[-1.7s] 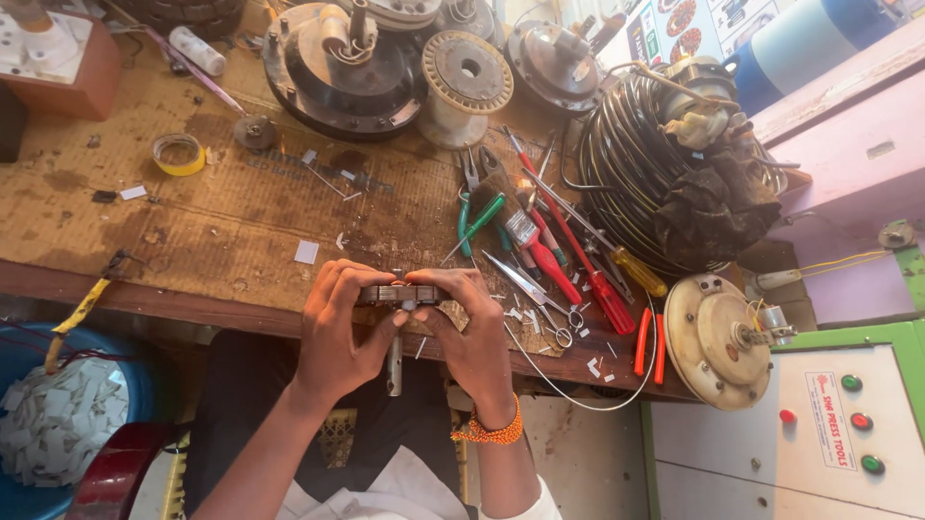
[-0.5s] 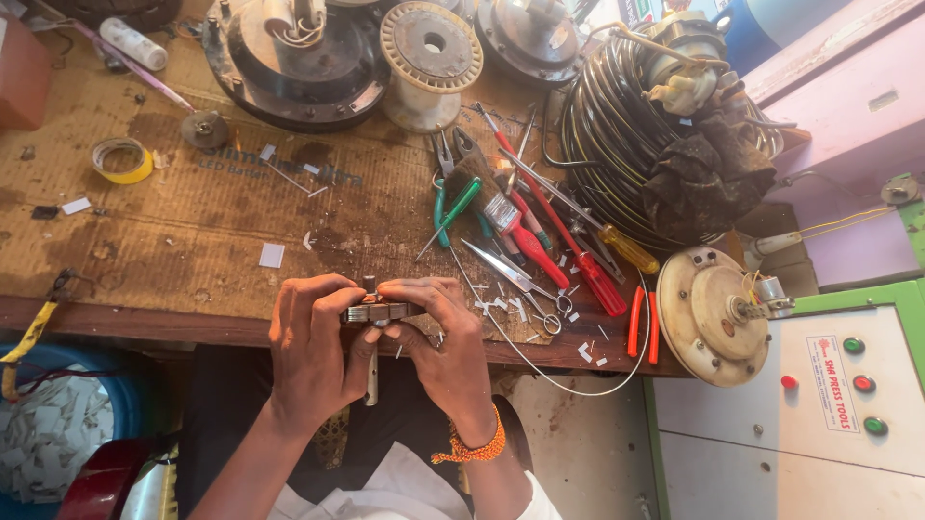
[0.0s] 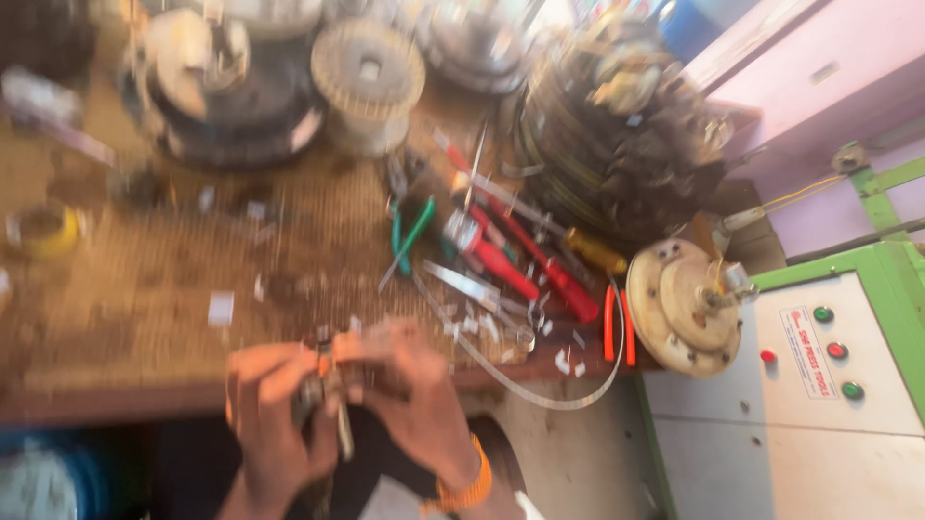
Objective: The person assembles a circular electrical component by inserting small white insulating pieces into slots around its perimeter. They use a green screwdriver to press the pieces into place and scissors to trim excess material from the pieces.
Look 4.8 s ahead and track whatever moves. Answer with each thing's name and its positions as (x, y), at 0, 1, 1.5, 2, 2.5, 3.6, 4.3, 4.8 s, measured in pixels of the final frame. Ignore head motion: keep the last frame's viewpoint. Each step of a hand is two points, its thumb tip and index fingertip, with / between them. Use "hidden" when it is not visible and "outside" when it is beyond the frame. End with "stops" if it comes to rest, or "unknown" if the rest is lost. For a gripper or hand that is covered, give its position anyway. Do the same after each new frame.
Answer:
circular motor stator with copper coils: (330, 370) (326, 392) (320, 385) (306, 390) (334, 381) (310, 396) (338, 381) (342, 388)
left hand: (336, 390)/(309, 366) (297, 427)/(304, 416) (304, 398)/(301, 393) (321, 383)/(309, 368) (327, 397)/(308, 390) (334, 415)/(300, 390) (350, 392)/(317, 361) (352, 399)/(325, 369)
right hand: (350, 399)/(350, 360) (358, 396)/(348, 393) (348, 405)/(341, 386) outside/(592, 507) (603, 423)/(604, 405) (339, 431)/(340, 391) (361, 388)/(364, 358) (356, 394)/(362, 367)

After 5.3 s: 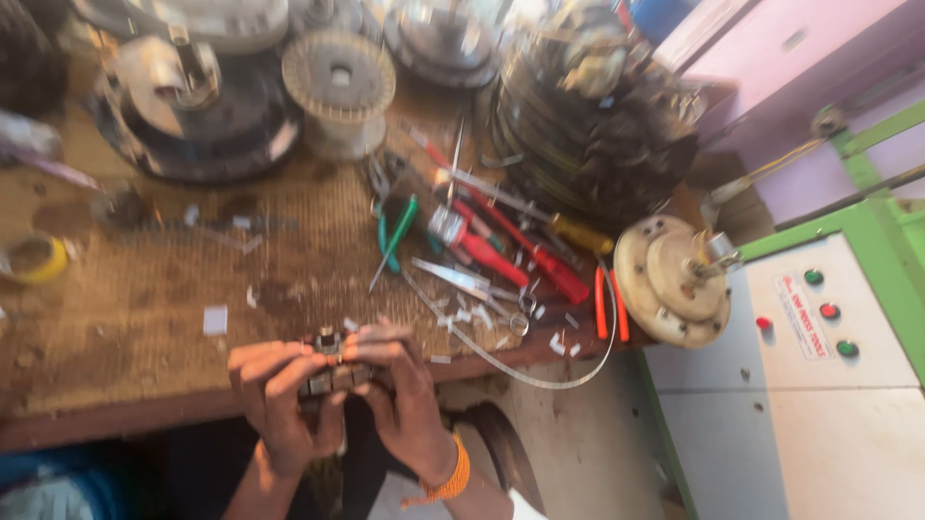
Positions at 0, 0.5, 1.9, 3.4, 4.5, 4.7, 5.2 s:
circular motor stator with copper coils: (332, 373) (332, 380) (309, 376) (319, 352) (314, 346) (319, 345) (322, 351)
left hand: (342, 379)/(315, 354) (345, 401)/(319, 380) (305, 398)/(286, 364) (334, 364)/(302, 336) (324, 361)/(300, 342) (324, 368)/(300, 343) (316, 369)/(317, 348)
right hand: (347, 370)/(351, 343) (351, 393)/(355, 369) (353, 379)/(325, 362) (334, 368)/(337, 332) (338, 354)/(341, 325) (342, 354)/(341, 312) (344, 348)/(331, 315)

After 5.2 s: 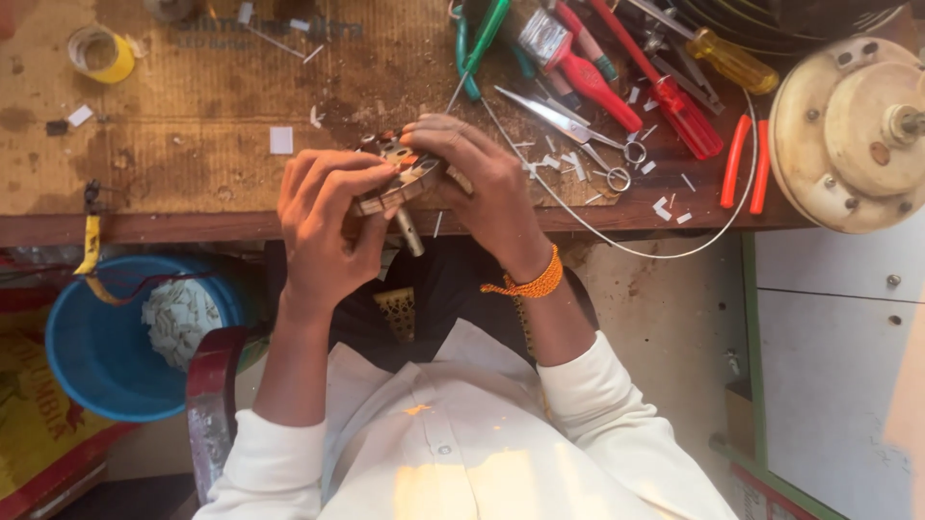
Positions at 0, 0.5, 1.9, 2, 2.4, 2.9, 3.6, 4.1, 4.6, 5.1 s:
circular motor stator with copper coils: (395, 176) (397, 165) (399, 134) (397, 139) (393, 132) (374, 107) (367, 158) (359, 147) (364, 132) (370, 119)
green screwdriver: (481, 43) (481, 43) (506, 163) (496, 169) (481, 195) (458, 175) (435, 207) (477, 183) (513, 134) (559, 106)
left hand: (388, 197)/(389, 170) (400, 196)/(393, 149) (417, 167)/(408, 117) (422, 167)/(406, 118) (412, 147)/(397, 115) (395, 144)/(387, 95) (416, 197)/(393, 169) (377, 165)/(346, 138) (378, 154)/(348, 129) (395, 145)/(353, 119)
right hand: (419, 179)/(407, 133) (486, 35)/outside (475, 164)/(526, 132) (463, 169)/(496, 143) (444, 179)/(453, 163) (425, 165)/(434, 142) (402, 201)/(418, 177) (441, 174)/(450, 161) (497, 132)/(480, 129) (554, 108)/(557, 88)

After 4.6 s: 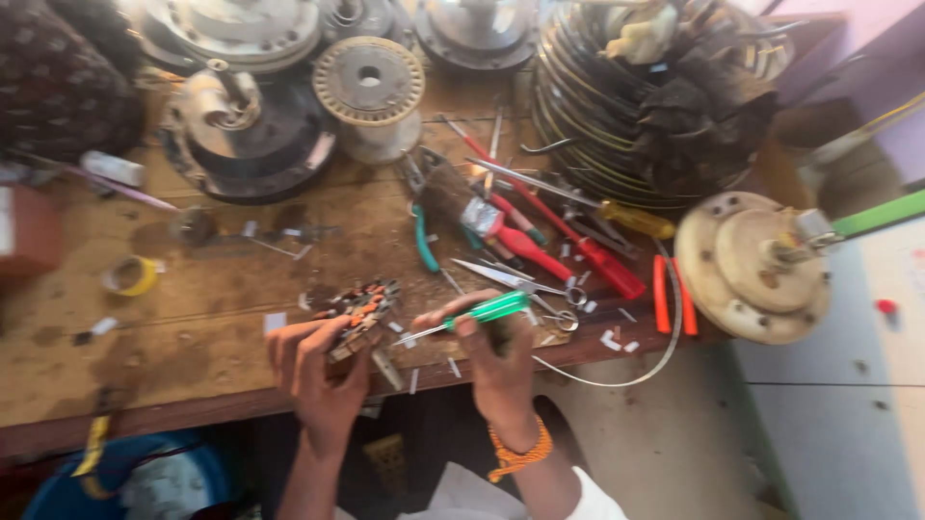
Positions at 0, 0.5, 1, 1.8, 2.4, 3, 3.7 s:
circular motor stator with copper coils: (354, 321) (359, 311) (370, 324) (367, 314) (376, 323) (321, 327) (364, 317)
green screwdriver: (474, 315) (506, 289) (477, 298) (445, 316) (425, 321) (393, 318) (406, 316)
left hand: (366, 335)/(340, 322) (380, 328)/(345, 316) (386, 348)/(370, 328) (379, 343)/(359, 319) (382, 341)/(359, 318) (337, 341)/(337, 293) (377, 338)/(371, 299)
right hand: (459, 320)/(447, 313) (502, 294)/(504, 274) (461, 306)/(483, 279) (417, 336)/(427, 308) (399, 338)/(402, 312) (365, 334)/(364, 309) (383, 324)/(382, 304)

